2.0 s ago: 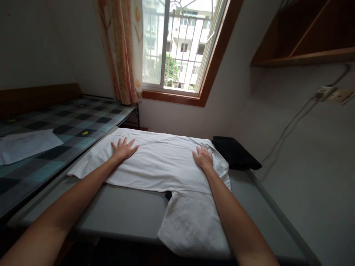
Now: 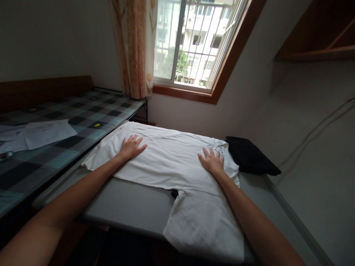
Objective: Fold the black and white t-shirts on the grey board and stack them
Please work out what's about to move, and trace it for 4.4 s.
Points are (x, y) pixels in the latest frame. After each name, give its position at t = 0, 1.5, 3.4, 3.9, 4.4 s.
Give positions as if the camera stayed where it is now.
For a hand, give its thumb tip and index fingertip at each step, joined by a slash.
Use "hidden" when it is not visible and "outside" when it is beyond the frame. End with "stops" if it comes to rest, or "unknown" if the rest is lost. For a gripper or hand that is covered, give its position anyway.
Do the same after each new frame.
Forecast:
white t-shirt: (169, 160) (169, 160) (171, 150) stops
left hand: (146, 145)/(142, 138) (172, 169)/(177, 164) unknown

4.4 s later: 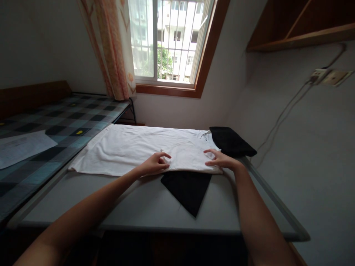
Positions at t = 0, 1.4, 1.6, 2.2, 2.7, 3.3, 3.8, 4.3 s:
left hand: (170, 166)/(171, 161) (167, 155)/(168, 151) (166, 155)/(166, 149) (178, 168)/(183, 161) (177, 168)/(182, 162) (177, 168)/(181, 161) (159, 157)/(159, 147) (111, 147)/(109, 142)
right hand: (205, 164)/(204, 154) (198, 153)/(200, 155) (199, 149)/(200, 150) (187, 153)/(187, 147) (189, 142)/(190, 143) (178, 159)/(177, 153) (189, 158)/(190, 150) (190, 158)/(190, 151)

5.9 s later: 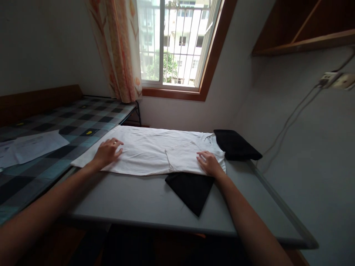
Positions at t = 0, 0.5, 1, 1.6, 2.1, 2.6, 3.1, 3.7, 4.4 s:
left hand: (122, 149)/(122, 145) (169, 170)/(172, 164) (165, 172)/(171, 170) (159, 168)/(169, 162) (146, 170)/(146, 170) (135, 166)/(135, 166) (138, 151)/(138, 152) (138, 144)/(138, 144) (141, 151)/(143, 149)
right hand: (198, 157)/(195, 154) (197, 159)/(195, 159) (186, 173)/(189, 170) (191, 173)/(185, 167) (202, 175)/(191, 167) (209, 175)/(198, 165) (211, 173)/(205, 168) (211, 170)/(212, 168) (203, 171)/(206, 171)

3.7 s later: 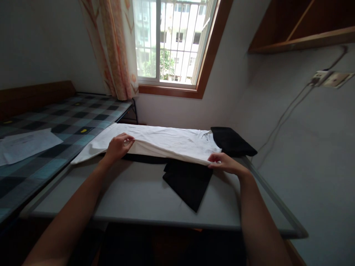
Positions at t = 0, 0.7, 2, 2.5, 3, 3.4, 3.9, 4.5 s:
left hand: (134, 141)/(134, 142) (138, 148)/(140, 147) (171, 167)/(167, 169) (171, 171)/(170, 173) (172, 169)/(170, 170) (171, 160)/(169, 164) (167, 160)/(166, 159) (124, 162)/(127, 161)
right hand: (208, 167)/(209, 164) (200, 168)/(203, 168) (211, 165)/(210, 160) (213, 167)/(212, 162) (214, 167)/(213, 162) (217, 169)/(214, 162) (220, 160)/(218, 161) (219, 159)/(216, 159)

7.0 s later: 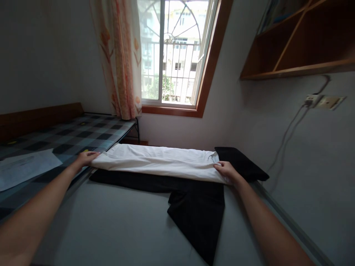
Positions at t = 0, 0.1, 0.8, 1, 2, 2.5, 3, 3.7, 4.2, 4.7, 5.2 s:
left hand: (104, 153)/(99, 156) (105, 155)/(99, 156) (105, 157)/(105, 151) unknown
right hand: (211, 165)/(213, 167) (210, 163)/(213, 165) (187, 163)/(188, 164) (187, 159)/(187, 161) (196, 167)/(200, 161) (211, 165)/(210, 164) (212, 163)/(211, 163) (211, 161)/(210, 162) (188, 166)/(190, 162) (191, 166)/(193, 162) (195, 167)/(199, 161)

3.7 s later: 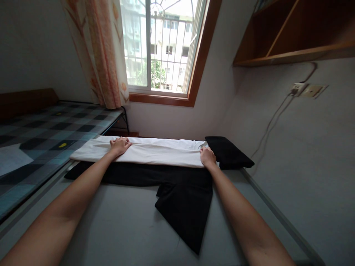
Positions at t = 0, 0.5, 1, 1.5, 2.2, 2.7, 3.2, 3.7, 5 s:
left hand: (131, 143)/(128, 143) (108, 144)/(104, 143) (94, 143)/(84, 139) (86, 145)/(80, 149) (124, 149)/(126, 146) (125, 150)/(123, 144) (135, 160)/(135, 152) (136, 160)/(136, 152) (101, 147)/(106, 142)
right hand: (201, 150)/(200, 151) (178, 157)/(181, 152) (181, 157)/(183, 152) (185, 157)/(189, 151) (187, 158)/(189, 151) (187, 158)/(189, 151) (180, 160)/(182, 154) (193, 155)/(199, 151) (193, 157)/(196, 154)

